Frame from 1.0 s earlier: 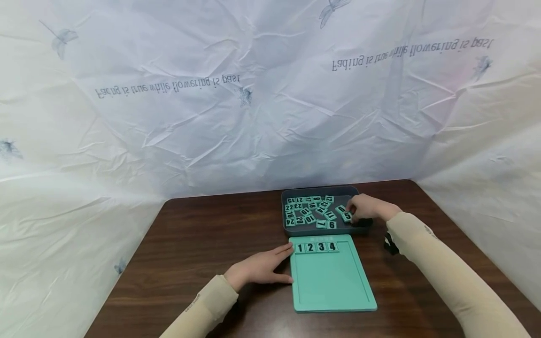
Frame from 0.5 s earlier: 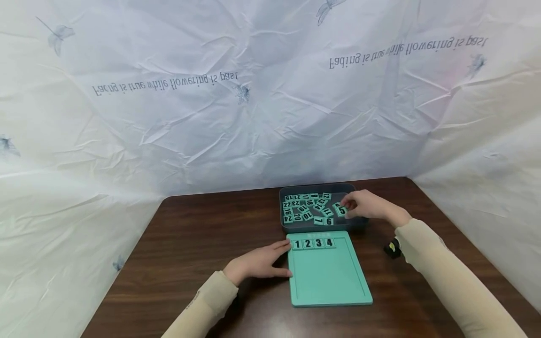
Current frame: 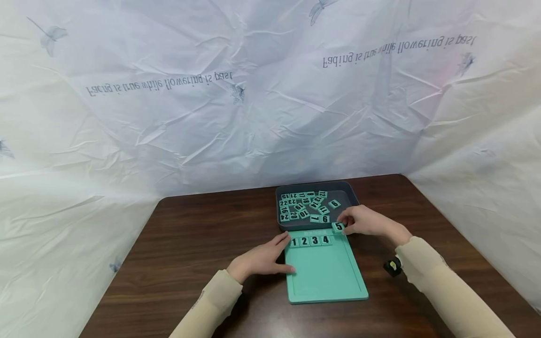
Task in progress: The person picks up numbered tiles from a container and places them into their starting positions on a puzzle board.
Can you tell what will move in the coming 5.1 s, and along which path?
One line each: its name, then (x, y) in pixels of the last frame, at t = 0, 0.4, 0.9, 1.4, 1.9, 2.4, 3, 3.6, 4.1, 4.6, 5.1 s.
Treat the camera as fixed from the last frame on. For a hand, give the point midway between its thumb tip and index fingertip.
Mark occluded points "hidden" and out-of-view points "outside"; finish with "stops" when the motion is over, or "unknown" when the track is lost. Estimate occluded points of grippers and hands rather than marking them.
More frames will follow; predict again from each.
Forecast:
green number 5 tile: (338, 226) (337, 235) stops
right hand: (342, 228) (340, 238) (339, 241) (338, 238) (338, 195) (338, 175) (336, 203) (341, 206) (340, 208) (337, 209) (334, 203)

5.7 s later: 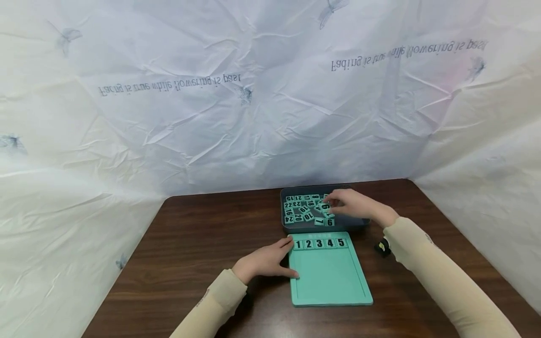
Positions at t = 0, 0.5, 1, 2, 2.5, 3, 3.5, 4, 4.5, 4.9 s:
green number 6 tile: (325, 207) (311, 239) (306, 259) (301, 254) stops
right hand: (328, 209) (314, 243) (308, 263) (302, 259) (300, 259) (309, 227) (316, 193) (322, 181) (326, 176) (317, 181)

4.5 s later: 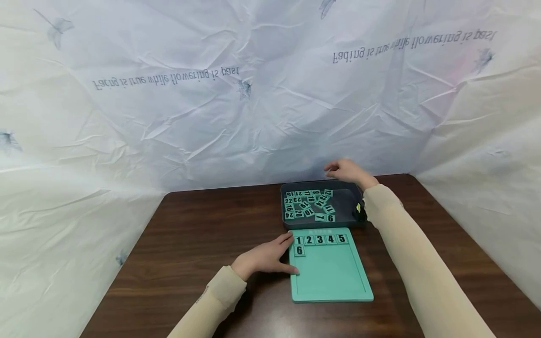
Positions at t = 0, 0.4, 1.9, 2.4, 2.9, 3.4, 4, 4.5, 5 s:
green number 7 tile: (320, 217) (320, 217) (317, 213) (319, 211) (316, 233) (314, 252) stops
right hand: (327, 172) (318, 177) (316, 214) (319, 212) (316, 235) (316, 255) (313, 256) (309, 243) (310, 186)

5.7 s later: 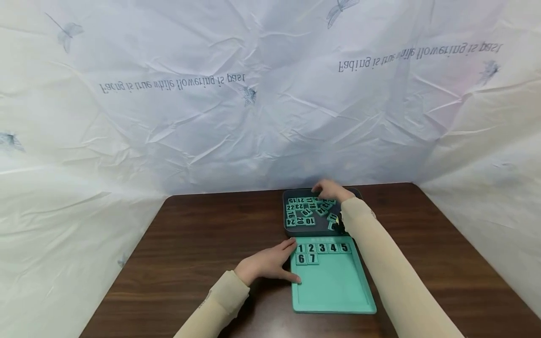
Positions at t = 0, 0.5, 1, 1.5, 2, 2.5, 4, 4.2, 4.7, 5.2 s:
green number 8 tile: (319, 199) (320, 202) (324, 205) (328, 206) (329, 202) (325, 203) (325, 258) stops
right hand: (318, 195) (323, 201) (329, 203) (332, 207) (332, 203) (327, 205) (328, 262) (327, 262) (329, 230) (337, 225)

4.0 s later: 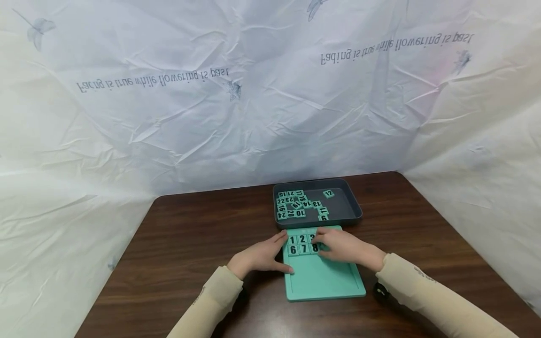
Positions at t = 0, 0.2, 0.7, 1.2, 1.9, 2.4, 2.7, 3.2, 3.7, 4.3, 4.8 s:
green number 9 tile: (324, 218) (324, 218) (324, 218) (323, 218) (322, 217) (322, 211) (323, 211) (321, 207) (322, 213) (327, 239) (327, 246)
right hand: (317, 252) (316, 252) (317, 221) (326, 216) (324, 217) (321, 213) (322, 214) (321, 209) (322, 215) (326, 244) (325, 250)

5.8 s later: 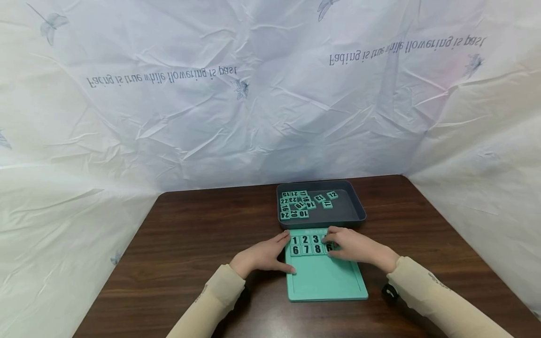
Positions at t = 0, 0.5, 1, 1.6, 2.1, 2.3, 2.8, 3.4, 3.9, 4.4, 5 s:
right hand: (327, 252) (327, 252) (324, 225) (307, 192) (302, 206) (306, 209) (327, 242) (333, 251) (336, 256) (338, 259) (331, 237)

